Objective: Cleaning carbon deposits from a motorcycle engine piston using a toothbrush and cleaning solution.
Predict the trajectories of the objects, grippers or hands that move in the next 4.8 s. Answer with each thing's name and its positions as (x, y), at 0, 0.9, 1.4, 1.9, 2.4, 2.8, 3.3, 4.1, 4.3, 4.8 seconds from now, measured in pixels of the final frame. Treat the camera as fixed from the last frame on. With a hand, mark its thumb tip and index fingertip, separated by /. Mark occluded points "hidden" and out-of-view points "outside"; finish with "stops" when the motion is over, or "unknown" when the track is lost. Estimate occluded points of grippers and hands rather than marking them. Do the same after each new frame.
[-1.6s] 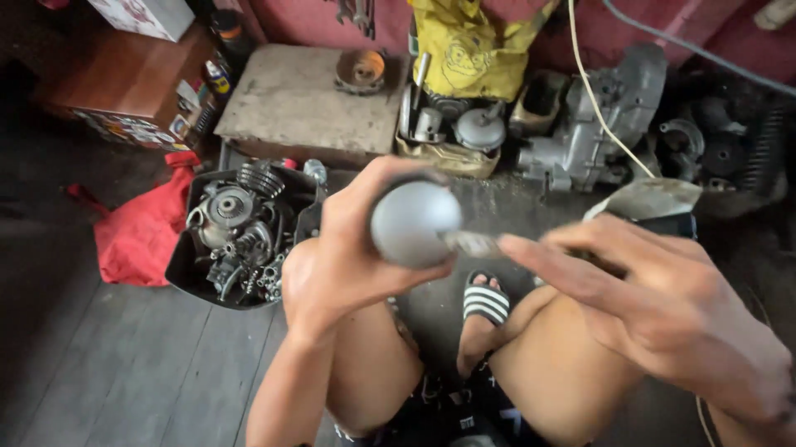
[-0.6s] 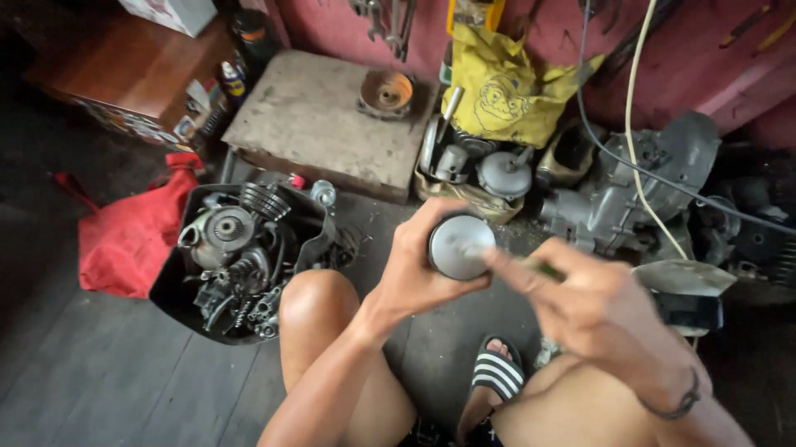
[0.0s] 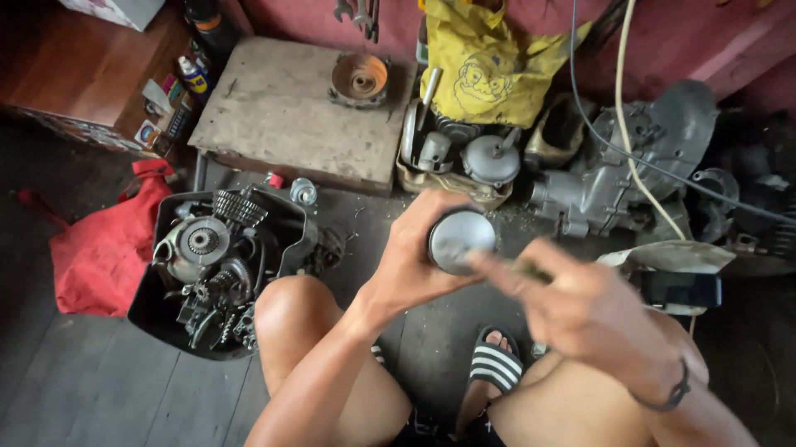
round silver engine piston: (461, 242) (461, 226) (460, 229) (463, 239) (460, 243) (459, 249) (451, 247) (452, 246) (457, 245) (467, 251)
green and white toothbrush: (532, 272) (543, 232) (549, 237) (550, 243) (560, 255) (549, 285) (541, 287) (538, 284) (532, 286) (533, 277)
left hand: (484, 266)/(473, 209) (487, 252)/(470, 190) (481, 260)/(472, 194) (486, 271)/(476, 209) (487, 274)/(476, 210) (488, 282)/(474, 212) (485, 277)/(467, 213) (485, 275)/(467, 212) (484, 273)/(470, 210) (480, 280)/(479, 218)
right hand: (533, 286)/(476, 250) (527, 256)/(474, 223) (521, 255)/(478, 228) (534, 264)/(485, 233) (548, 282)/(497, 242) (546, 297)/(492, 262) (543, 305)/(486, 273) (540, 304)/(481, 271) (538, 306)/(477, 267) (537, 297)/(478, 256)

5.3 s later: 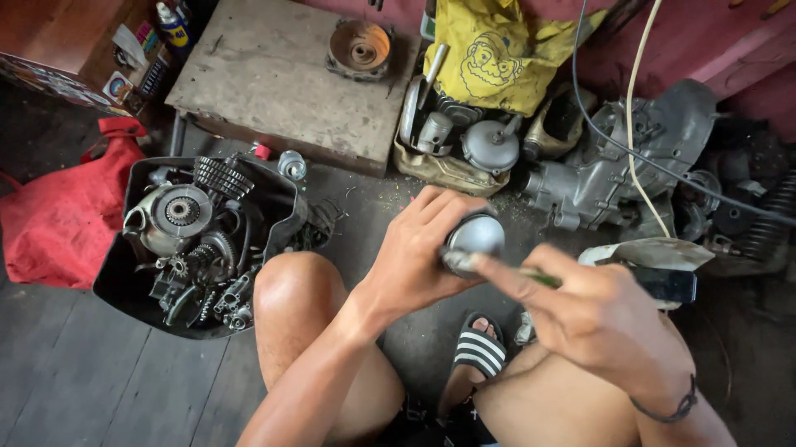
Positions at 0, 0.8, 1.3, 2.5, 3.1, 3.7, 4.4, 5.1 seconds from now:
round silver engine piston: (474, 243) (472, 245) (471, 246) (429, 216) (439, 222) (460, 180) (446, 207) (441, 203)
green and white toothbrush: (541, 278) (553, 271) (554, 271) (522, 243) (523, 237) (556, 175) (527, 230) (530, 220)
left hand: (483, 269)/(488, 209) (478, 259)/(486, 205) (484, 263)/(487, 208) (454, 247)/(446, 182) (465, 253)/(453, 192) (482, 222)/(482, 158) (459, 247)/(471, 187) (460, 242)/(465, 181)
right hand: (542, 296)/(484, 254) (543, 294)/(487, 251) (541, 292)/(489, 251) (514, 258)/(466, 228) (502, 249)/(474, 248) (541, 220)/(486, 175) (519, 249)/(471, 219) (526, 238)/(474, 210)

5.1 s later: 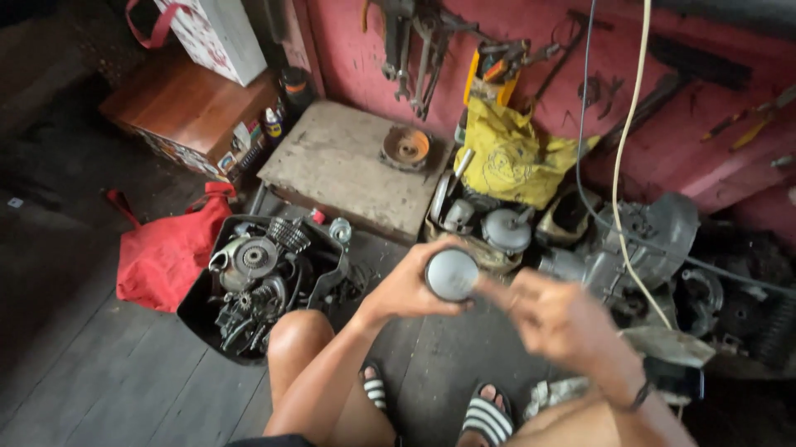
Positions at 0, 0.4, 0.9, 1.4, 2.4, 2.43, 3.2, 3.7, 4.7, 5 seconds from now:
green and white toothbrush: (520, 296) (521, 303) (521, 305) (517, 304) (521, 306) (518, 307) (520, 310) (520, 311) (520, 310) (515, 315)
right hand: (518, 310)/(475, 282) (514, 319)/(475, 294) (515, 318)/(473, 293) (512, 321)/(471, 296) (518, 316)/(476, 290) (517, 320)/(474, 294) (517, 328)/(471, 301) (517, 324)/(471, 294) (515, 318)/(470, 287) (510, 331)/(469, 298)

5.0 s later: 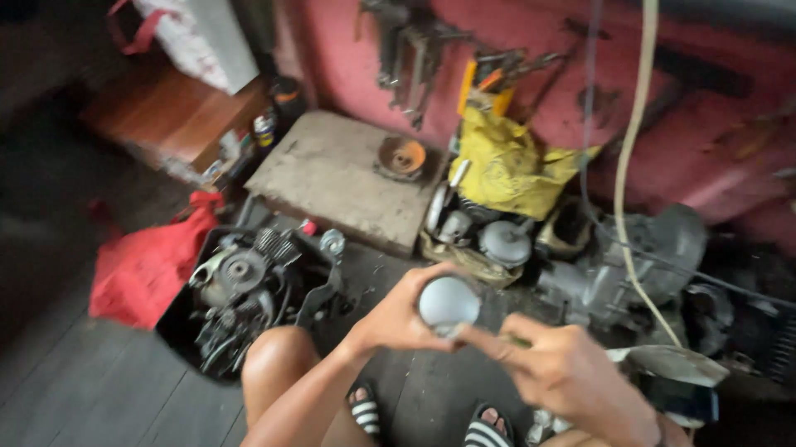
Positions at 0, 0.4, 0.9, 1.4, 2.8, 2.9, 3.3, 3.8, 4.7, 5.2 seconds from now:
round silver engine piston: (449, 305) (447, 306) (443, 308) (444, 312) (444, 308) (447, 310) (453, 320) (463, 332) (465, 355) (469, 372)
green and white toothbrush: (515, 340) (531, 323) (527, 321) (527, 331) (538, 320) (531, 337) (549, 341) (566, 349) (603, 369) (677, 427)
left hand: (458, 344)/(472, 294) (460, 342)/(469, 289) (456, 345)/(466, 294) (459, 347)/(468, 295) (464, 347)/(473, 297) (464, 348)/(475, 298) (469, 360)/(481, 312) (475, 375)/(493, 323) (479, 394)/(495, 342) (482, 414)/(504, 360)
right hand: (510, 357)/(466, 324) (519, 341)/(478, 310) (518, 343)/(471, 310) (516, 345)/(471, 315) (521, 338)/(474, 318) (524, 345)/(477, 318) (532, 378)/(485, 332) (546, 380)/(504, 330) (599, 395)/(582, 344) (671, 429)/(670, 413)

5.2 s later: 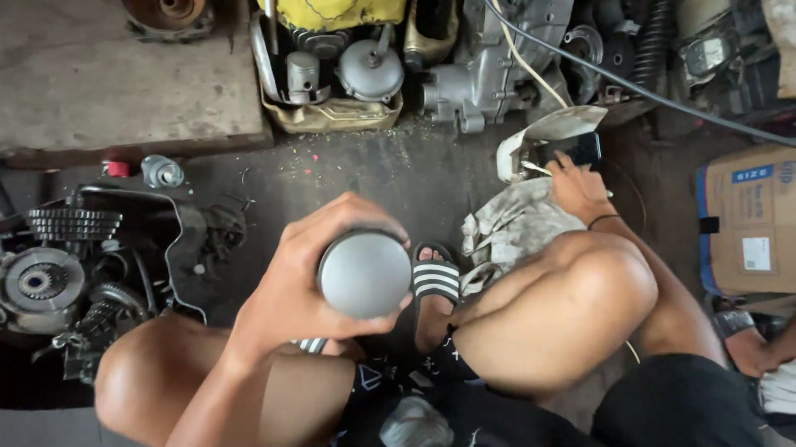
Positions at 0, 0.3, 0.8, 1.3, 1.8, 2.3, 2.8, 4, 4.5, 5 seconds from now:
round silver engine piston: (364, 274) (352, 276) (354, 275) (354, 240) (359, 239) (379, 243) (385, 242) (389, 239) (390, 239) (395, 246)
green and white toothbrush: (562, 179) (576, 183) (574, 154) (491, 217) (507, 193) (515, 233) (532, 215) (533, 206) (547, 187) (542, 194)
left hand: (398, 308)/(397, 242) (391, 308)/(386, 245) (393, 305)/(388, 241) (396, 276)/(375, 195) (406, 274)/(383, 195) (424, 282)/(407, 194) (431, 279)/(415, 195) (437, 290)/(424, 195) stops
right hand: (559, 183)/(556, 170) (567, 189)/(570, 172) (573, 163)/(568, 149) (502, 244)/(440, 193) (500, 221)/(418, 218) (493, 231)/(430, 232) (533, 231)/(445, 228) (526, 237)/(457, 240) (534, 252)/(454, 228) (534, 239)/(454, 223)

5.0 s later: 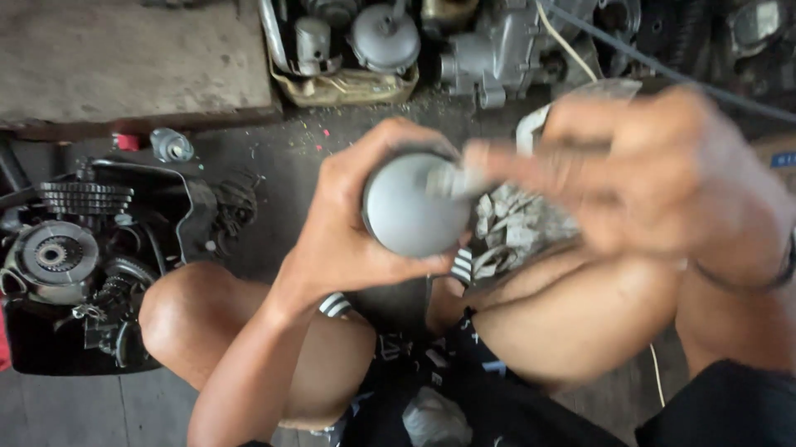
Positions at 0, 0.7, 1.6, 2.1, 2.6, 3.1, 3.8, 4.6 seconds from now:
round silver engine piston: (415, 204) (413, 203) (412, 202) (417, 201) (408, 191) (381, 187) (363, 190) (337, 168)
green and white toothbrush: (572, 149) (577, 140) (572, 144) (580, 140) (545, 153) (509, 154) (462, 98) (413, 59)
left hand: (454, 255)/(449, 154) (453, 256)/(446, 157) (455, 263)/(448, 157) (456, 252)/(448, 153) (443, 240)/(433, 142) (414, 233)/(397, 140) (388, 222)/(363, 140) (367, 201)/(340, 125)
right hand: (559, 200)/(478, 179) (560, 197)/(476, 179) (553, 206)/(470, 190) (568, 201)/(476, 180) (535, 201)/(460, 183) (511, 180)/(432, 175) (479, 144)/(400, 144) (383, 164)/(390, 90)

